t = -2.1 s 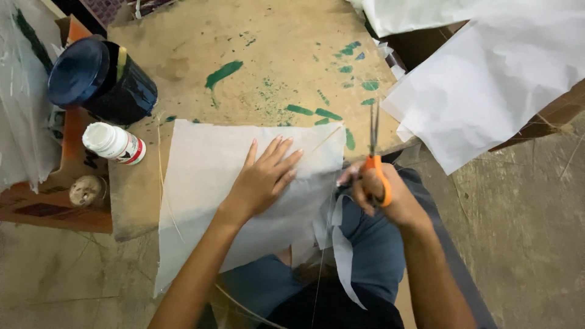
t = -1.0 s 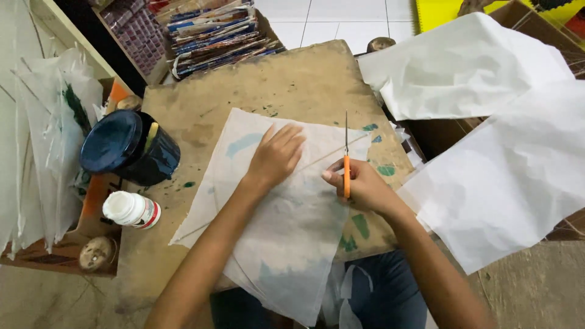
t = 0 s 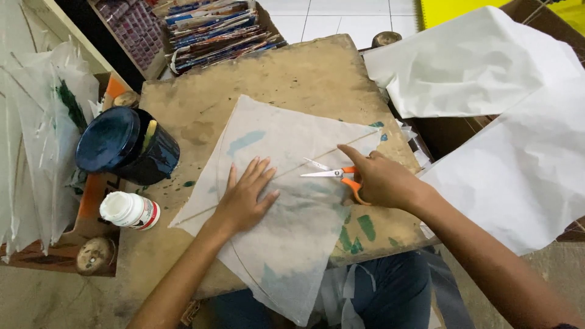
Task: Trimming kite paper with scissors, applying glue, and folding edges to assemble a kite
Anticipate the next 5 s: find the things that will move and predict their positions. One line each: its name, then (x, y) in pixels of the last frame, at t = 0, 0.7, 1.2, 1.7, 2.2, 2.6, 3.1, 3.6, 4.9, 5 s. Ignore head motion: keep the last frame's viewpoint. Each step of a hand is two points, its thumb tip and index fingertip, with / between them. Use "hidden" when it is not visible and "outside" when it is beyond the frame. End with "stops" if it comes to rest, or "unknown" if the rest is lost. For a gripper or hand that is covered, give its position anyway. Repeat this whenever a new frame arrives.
orange-handled scissors: (342, 174) (346, 173) (338, 168) (345, 187) (344, 174) (361, 185) (373, 183) (384, 179) (404, 182) (404, 182)
left hand: (280, 190)/(276, 170) (278, 185)/(276, 167) (285, 183)/(286, 169) (286, 190)/(289, 179) (288, 194)/(290, 184) (295, 191)/(298, 181) (320, 191)/(326, 180) (348, 190)/(353, 164) (270, 194)/(269, 169) (250, 196)/(249, 170)
right hand: (354, 197)/(342, 149) (356, 201)/(345, 149) (347, 194)/(347, 151) (359, 203)/(342, 158) (364, 186)/(345, 145) (386, 198)/(364, 153) (392, 200)/(384, 167) (414, 189)/(397, 153) (311, 180)/(301, 173) (293, 183)/(274, 178)

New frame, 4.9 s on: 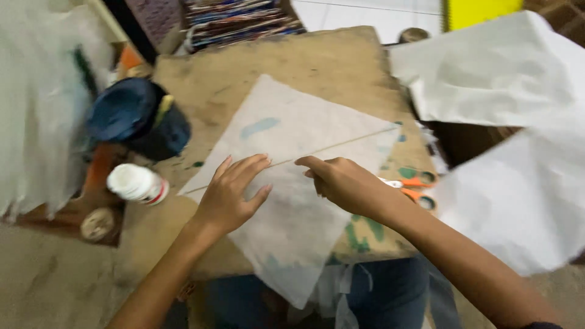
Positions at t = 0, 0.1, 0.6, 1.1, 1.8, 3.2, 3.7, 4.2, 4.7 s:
white glue jar with red label: (139, 185) (139, 185) (139, 185) (157, 184) (168, 189) (171, 185) (170, 186) stops
left hand: (270, 187)/(271, 163) (250, 188)/(250, 162) (163, 202)/(161, 183) (132, 182)/(141, 172) (153, 179)/(179, 171) (150, 178)/(174, 168) (148, 178)/(173, 169) stops
right hand: (312, 177)/(303, 169) (294, 179)/(275, 171) (188, 184)/(166, 184) (185, 197)/(172, 182) (201, 213)/(193, 200) (183, 217)/(186, 199) (189, 214)/(193, 207) (208, 236)/(182, 202) (185, 214)/(184, 197)

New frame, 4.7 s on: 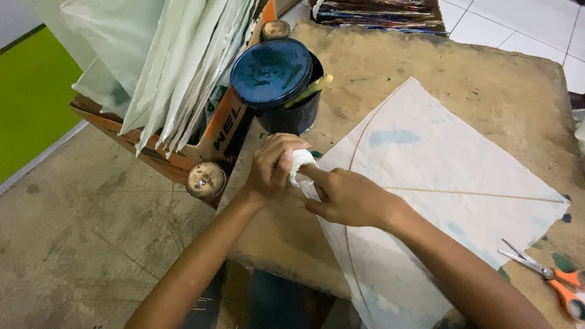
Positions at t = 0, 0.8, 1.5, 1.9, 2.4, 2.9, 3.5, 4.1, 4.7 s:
white paper kite with bamboo frame: (431, 196) (431, 196) (431, 196) (429, 207) (455, 210) (462, 193) (483, 211) stops
white glue jar with red label: (300, 167) (293, 158) (280, 154) stops
left hand: (287, 150)/(306, 149) (276, 136)/(298, 139) (234, 132)/(250, 127) (337, 201)/(331, 201) (383, 189)/(388, 175) (345, 159)/(359, 152) (347, 165)/(357, 150) (350, 173)/(358, 151) (347, 173)/(354, 148)
right hand: (305, 201)/(304, 180) (311, 193)/(299, 165) (341, 178)/(334, 160) (364, 204)/(364, 183) (384, 200)/(393, 165) (391, 174)/(392, 140) (392, 216)/(384, 184) (356, 192)/(362, 161) (357, 192)/(365, 158)

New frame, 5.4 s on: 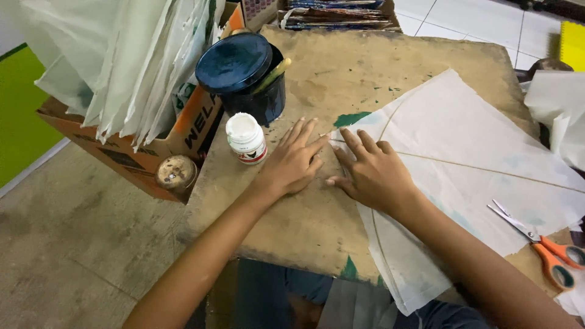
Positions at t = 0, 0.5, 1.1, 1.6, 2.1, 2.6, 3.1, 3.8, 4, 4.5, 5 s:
left hand: (316, 158)/(330, 137) (318, 157)/(333, 133) (317, 155)/(330, 134) (319, 158)/(330, 136) (317, 157)/(330, 137) (319, 155)/(331, 136) (320, 155)/(329, 136) (319, 153)/(329, 132) (318, 152)/(332, 129) (292, 155)/(312, 137) (219, 155)/(232, 142)
right hand: (329, 179)/(335, 151) (335, 178)/(344, 149) (332, 189)/(342, 162) (342, 214)/(345, 177) (343, 211)/(348, 177) (349, 228)/(351, 192) (332, 218)/(346, 175) (348, 223)/(358, 179) (355, 214)/(357, 187) (333, 174)/(328, 143) (251, 174)/(246, 141)

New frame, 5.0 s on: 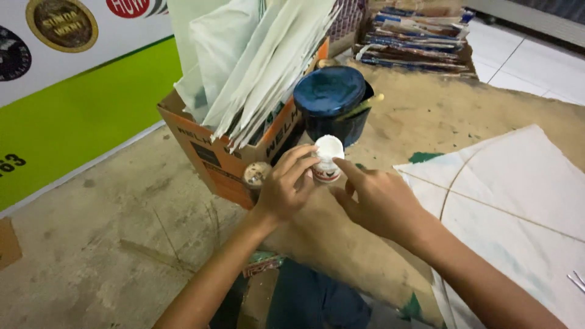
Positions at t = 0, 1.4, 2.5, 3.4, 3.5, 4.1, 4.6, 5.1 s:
white glue jar with red label: (327, 159) (385, 195) (394, 185) stops
left hand: (307, 170)/(320, 161) (383, 175)/(392, 174) (372, 180)/(374, 176) (404, 213)/(437, 194) (400, 214)/(434, 190) (402, 214)/(427, 192) (402, 214)/(424, 196) (407, 206)/(430, 184)
right hand: (333, 192)/(333, 162) (398, 240)/(386, 209) (432, 259)/(431, 223) (413, 277)/(422, 246) (413, 298)/(426, 255) (412, 288)/(424, 242) outside/(435, 287) (434, 287)/(443, 238)

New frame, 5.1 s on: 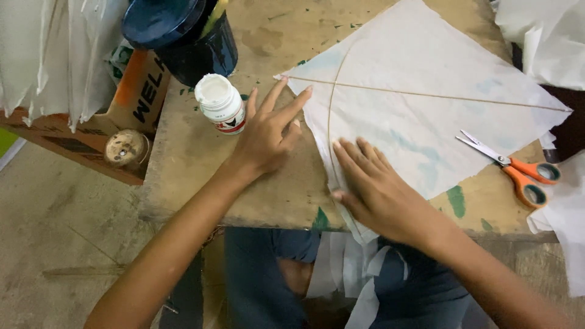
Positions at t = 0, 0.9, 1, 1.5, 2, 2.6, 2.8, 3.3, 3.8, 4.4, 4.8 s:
white paper kite with bamboo frame: (407, 105) (404, 86) (405, 86) (406, 82) (375, 71) (354, 71) (348, 60) (346, 52) stops
left hand: (294, 123)/(311, 90) (294, 132)/(318, 104) (295, 132)/(319, 105) (288, 129)/(312, 96) (283, 125)/(298, 96) (277, 124)/(295, 98) (276, 123)/(296, 99) (293, 130)/(306, 106) (298, 133)/(307, 111) (301, 136)/(315, 117) (304, 140)/(315, 122)
right hand: (335, 195)/(335, 143) (346, 167)/(328, 131) (349, 164)/(330, 129) (332, 187)/(322, 140) (325, 177)/(302, 137) (315, 186)/(287, 152) (336, 166)/(309, 134) (338, 175)/(325, 132) (348, 181)/(328, 141) (359, 170)/(340, 135) (360, 189)/(343, 148)

